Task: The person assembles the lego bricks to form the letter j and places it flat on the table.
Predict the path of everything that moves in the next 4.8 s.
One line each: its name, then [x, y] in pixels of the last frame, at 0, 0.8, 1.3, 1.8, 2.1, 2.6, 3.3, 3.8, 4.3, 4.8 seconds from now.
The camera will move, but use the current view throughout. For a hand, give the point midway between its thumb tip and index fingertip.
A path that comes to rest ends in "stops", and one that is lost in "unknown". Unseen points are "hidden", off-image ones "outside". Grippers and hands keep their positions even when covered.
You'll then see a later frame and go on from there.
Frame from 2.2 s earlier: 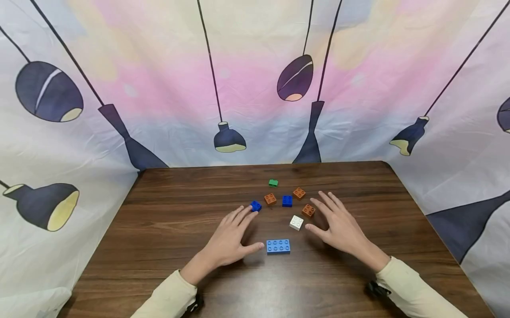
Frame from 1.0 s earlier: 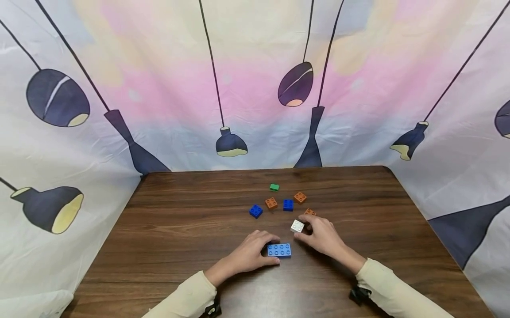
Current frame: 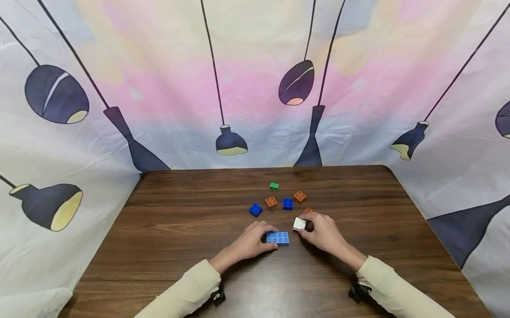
white square lego brick: [300, 224] [291, 228] [289, 231] stops
left hand: [272, 240] [272, 238] [273, 238] [272, 238] [272, 238] [273, 239] [273, 238] [273, 238] [272, 238] [260, 212]
right hand: [293, 226] [284, 229] [282, 233] [281, 234] [281, 234] [280, 235] [281, 235] [281, 235] stops

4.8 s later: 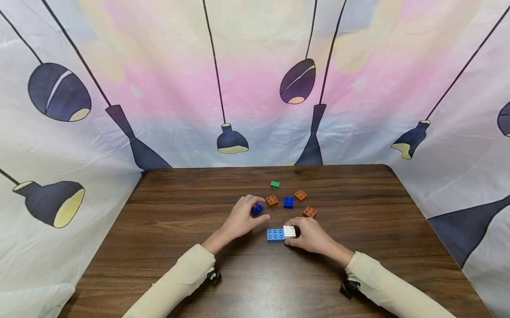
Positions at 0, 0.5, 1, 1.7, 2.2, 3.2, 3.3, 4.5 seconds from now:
dark blue square lego brick: [257, 208] [257, 208] [256, 207] [256, 206] [257, 206] [265, 227] [265, 229] [267, 231]
left hand: [261, 210] [254, 205] [254, 207] [253, 207] [254, 207] [263, 228] [263, 230] [264, 234]

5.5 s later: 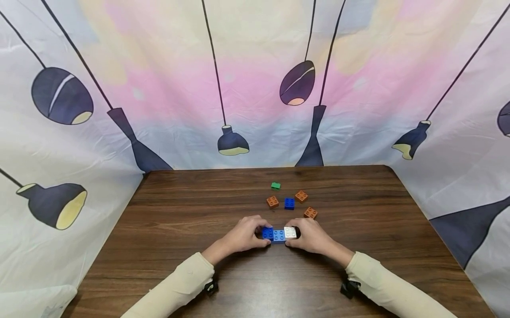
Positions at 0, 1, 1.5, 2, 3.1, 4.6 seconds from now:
orange square lego brick: [311, 213] [311, 213] [311, 213] [310, 213] [311, 213] [294, 224]
left hand: [265, 236] [279, 236] stops
right hand: [280, 237] [296, 221] [303, 213] [304, 213] [302, 214] [286, 226]

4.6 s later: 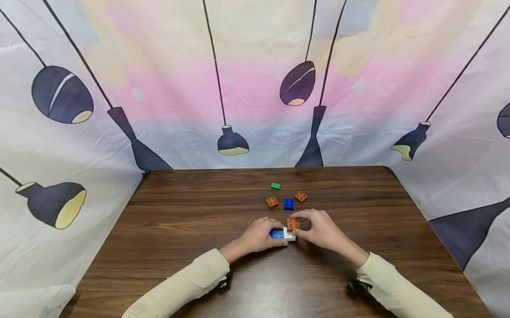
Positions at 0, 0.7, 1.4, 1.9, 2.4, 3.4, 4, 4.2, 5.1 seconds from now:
right hand: [285, 226] [283, 231] [281, 232] [281, 233] [282, 233] [293, 203] [295, 195] stops

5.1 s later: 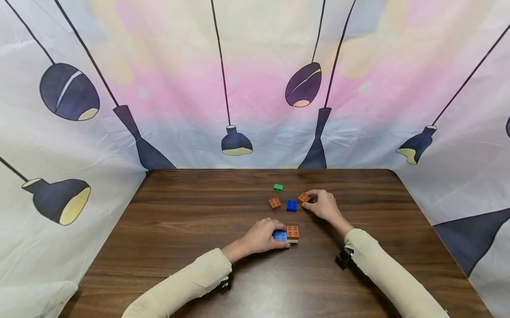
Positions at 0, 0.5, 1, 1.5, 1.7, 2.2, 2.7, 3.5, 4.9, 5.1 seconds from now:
orange square lego brick: [304, 197] [305, 197] [298, 199] [293, 207] [294, 211] [293, 219] [294, 224] stops
right hand: [298, 199] [299, 198] [291, 200] [287, 208] [287, 211] [286, 220] [286, 226] [286, 228] stops

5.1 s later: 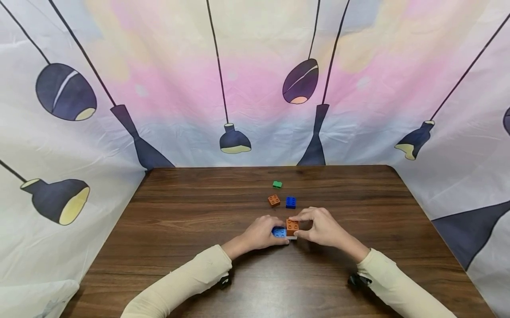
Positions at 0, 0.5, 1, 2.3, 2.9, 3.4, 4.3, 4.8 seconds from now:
right hand: [286, 227] [286, 227] [290, 216] [286, 200] stops

